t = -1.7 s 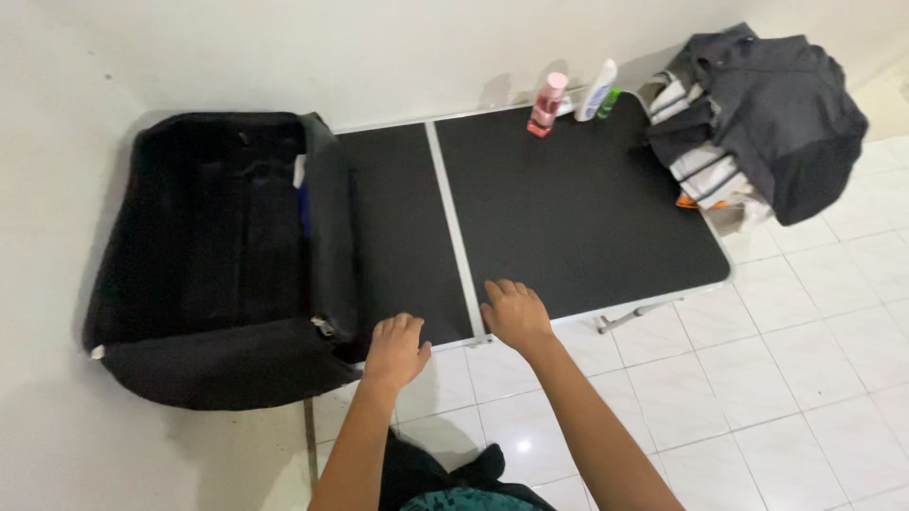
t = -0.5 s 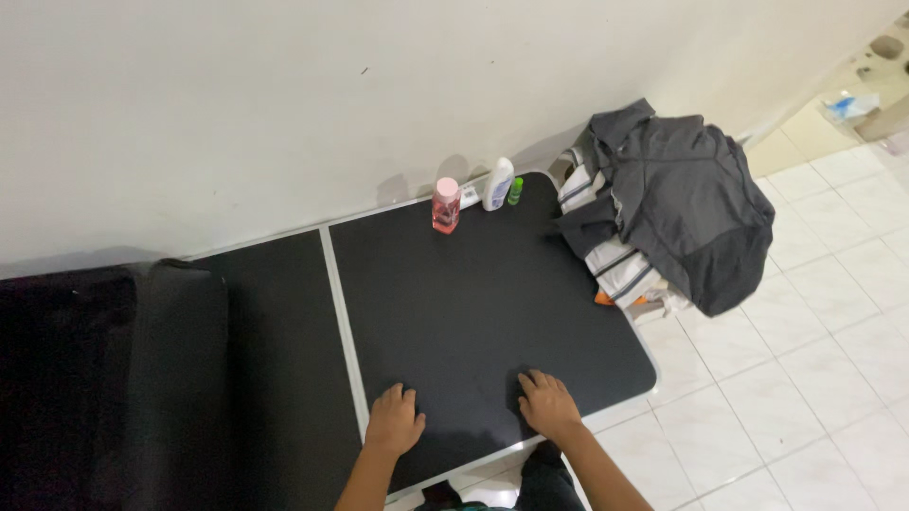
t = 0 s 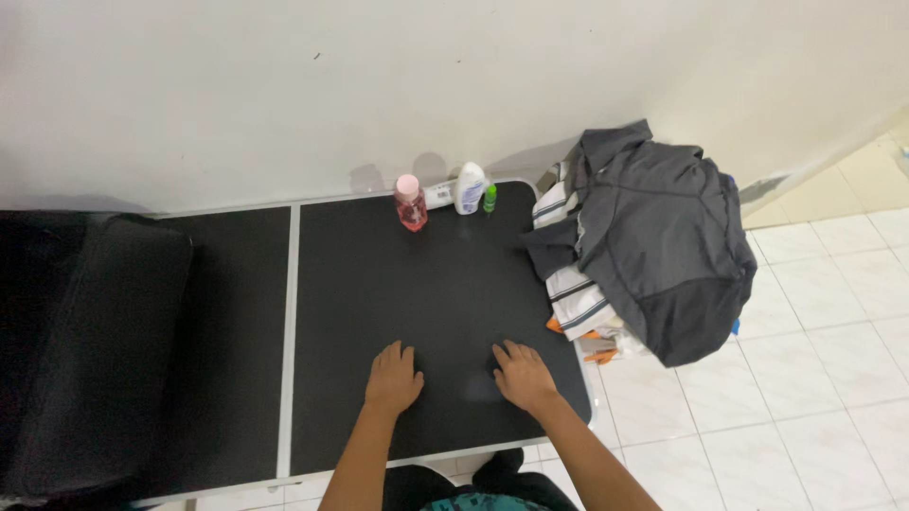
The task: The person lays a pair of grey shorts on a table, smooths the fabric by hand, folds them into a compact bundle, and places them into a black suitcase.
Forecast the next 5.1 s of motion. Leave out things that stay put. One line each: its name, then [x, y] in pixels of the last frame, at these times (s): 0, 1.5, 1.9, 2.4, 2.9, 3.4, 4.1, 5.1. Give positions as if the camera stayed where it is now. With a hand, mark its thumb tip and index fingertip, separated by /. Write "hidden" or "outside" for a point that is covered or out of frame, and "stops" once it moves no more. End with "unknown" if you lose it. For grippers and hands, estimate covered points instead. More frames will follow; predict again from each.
grey shorts: [659, 244] [659, 244] [652, 243] [643, 254] [652, 252] [676, 242] [670, 251] [611, 305]
left hand: [419, 374]/[407, 346] [548, 333]/[534, 309] [570, 308]/[559, 278] [608, 294]/[593, 245] [606, 274]/[603, 264] [660, 295]/[653, 248] [620, 288]/[626, 265] [561, 348]/[570, 321]
right hand: [497, 372]/[497, 344] [601, 325]/[594, 308] [629, 306]/[625, 290] [660, 283]/[670, 244] [663, 276]/[655, 260] [659, 296]/[664, 248] [656, 280]/[652, 260] [627, 351]/[613, 312]

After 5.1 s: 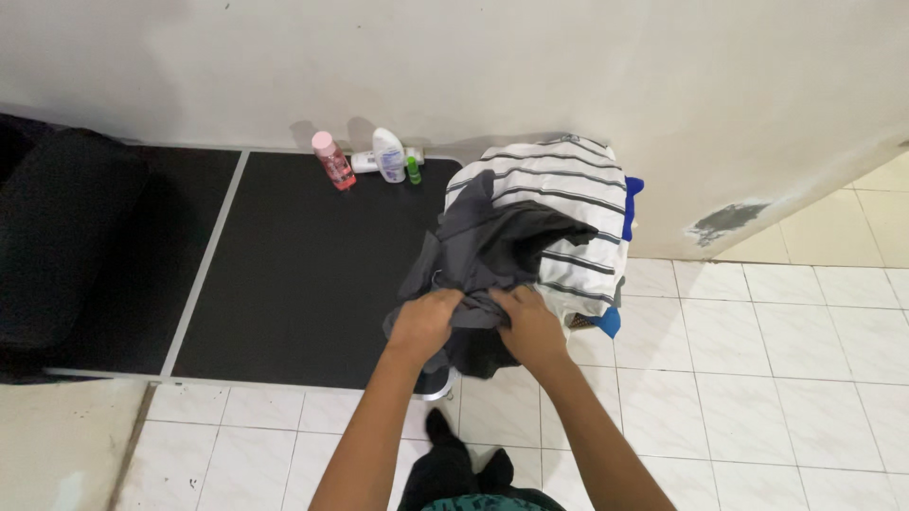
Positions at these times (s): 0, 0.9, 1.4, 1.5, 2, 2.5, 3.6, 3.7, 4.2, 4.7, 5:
grey shorts: [476, 277] [374, 305] [350, 300] [346, 299] [316, 283] [271, 269] [312, 284] [311, 284] [293, 276] [299, 295] [288, 290]
left hand: [442, 318]/[457, 294] [335, 315]/[347, 302] [305, 309]/[318, 292] [295, 307]/[308, 289] [271, 281]/[280, 267] [222, 270]/[235, 255] [284, 290]/[278, 278] [287, 287]/[284, 279] [258, 260]/[252, 252] [270, 294]/[266, 274] [257, 280]/[251, 269]
right hand: [503, 330]/[494, 291] [396, 344]/[387, 313] [368, 324]/[355, 297] [361, 324]/[350, 298] [326, 302]/[318, 274] [275, 293]/[272, 266] [303, 274]/[309, 262] [303, 268]/[294, 246] [311, 283]/[309, 268] [295, 276]/[308, 267] [282, 284]/[267, 263]

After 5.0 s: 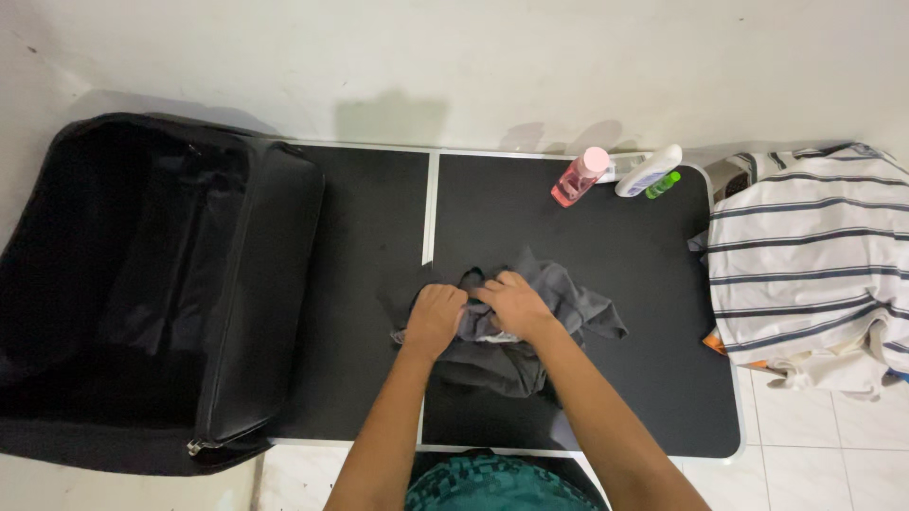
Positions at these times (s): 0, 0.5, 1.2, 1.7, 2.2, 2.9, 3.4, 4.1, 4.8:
grey shorts: [500, 324] [504, 333] [505, 334] [505, 343] [507, 321] [496, 304] [493, 309] [505, 305] [504, 309]
left hand: [464, 313]/[464, 302] [437, 298]/[437, 287] [442, 351]/[455, 331] [449, 341]/[418, 300] [472, 286]/[467, 270] [418, 311]/[427, 300] [509, 355]/[499, 332] [486, 337]/[457, 289] [440, 288]/[429, 285]
right hand: [496, 318]/[477, 293] [520, 328]/[521, 313] [493, 323]/[474, 291] [504, 291]/[509, 288] [545, 283]/[555, 285] [584, 293]/[590, 283] [565, 318]/[548, 289] [538, 300]/[533, 286] [519, 304]/[514, 290]

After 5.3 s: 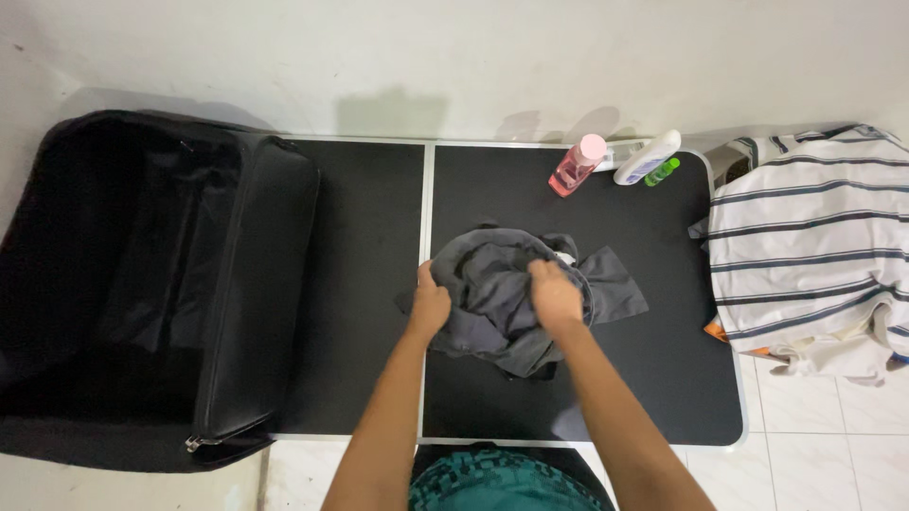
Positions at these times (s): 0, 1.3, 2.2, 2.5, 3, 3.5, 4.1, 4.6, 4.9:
grey shorts: [508, 298] [516, 303] [517, 303] [515, 303] [514, 303] [514, 302] [498, 296] [492, 290] [488, 289]
left hand: [438, 288]/[429, 260] [474, 298]/[476, 292] [449, 258]/[453, 264] [467, 281]/[466, 270] [476, 275]/[471, 272] [460, 247]/[454, 231] [433, 261]/[414, 223] [463, 332]/[465, 328] [491, 323]/[487, 320]
right hand: [539, 281]/[535, 271] [508, 296]/[499, 279] [503, 311]/[499, 287] [505, 311]/[503, 298] [526, 292]/[529, 279] [525, 275]/[538, 262] [518, 304]/[524, 294] [546, 312]/[540, 291] [555, 292]/[553, 284]

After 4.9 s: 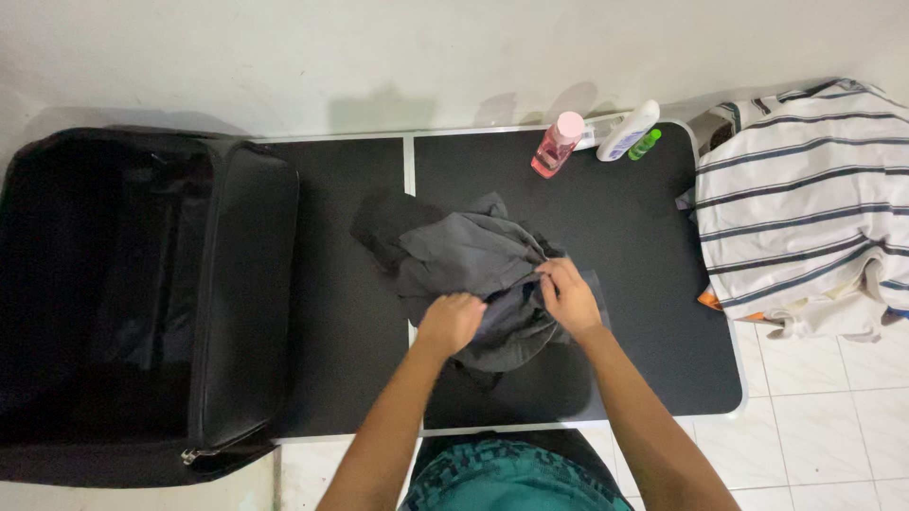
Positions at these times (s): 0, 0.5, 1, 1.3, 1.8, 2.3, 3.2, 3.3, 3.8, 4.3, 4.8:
left hand: [482, 313]/[478, 311] [491, 325]/[491, 318] [451, 291]/[453, 280] [493, 303]/[497, 289] [443, 294]/[438, 292] [510, 338]/[507, 334] [502, 378]/[492, 368] [507, 387]/[503, 378] [466, 313]/[455, 286] [431, 272]/[433, 265] [499, 305]/[482, 292]
right hand: [543, 276]/[540, 269] [534, 300]/[527, 282] [522, 311]/[513, 296] [535, 303]/[519, 283] [560, 271]/[557, 263] [532, 304]/[546, 306] [532, 253]/[535, 249] [537, 252]/[538, 248] [562, 241]/[574, 253] [529, 255]/[549, 240] [521, 286]/[521, 278]

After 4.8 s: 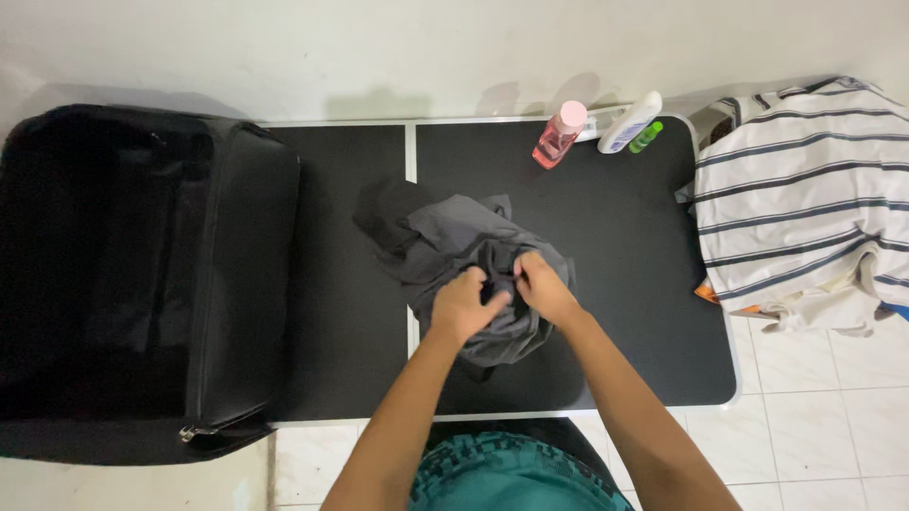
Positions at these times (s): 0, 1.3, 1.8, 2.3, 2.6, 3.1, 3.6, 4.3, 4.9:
left hand: [496, 295]/[479, 283] [456, 320]/[463, 316] [438, 343]/[433, 332] [378, 295]/[382, 283] [359, 278]/[362, 272] [393, 388]/[381, 371] [403, 332]/[391, 312] [420, 373]/[404, 340] [366, 362]/[371, 356]
right hand: [518, 277]/[519, 269] [531, 296]/[526, 281] [582, 248]/[582, 236] [532, 288]/[549, 292] [587, 235]/[599, 245] [553, 282]/[561, 273] [536, 299]/[558, 282] [508, 311]/[510, 335] [580, 308]/[581, 313]

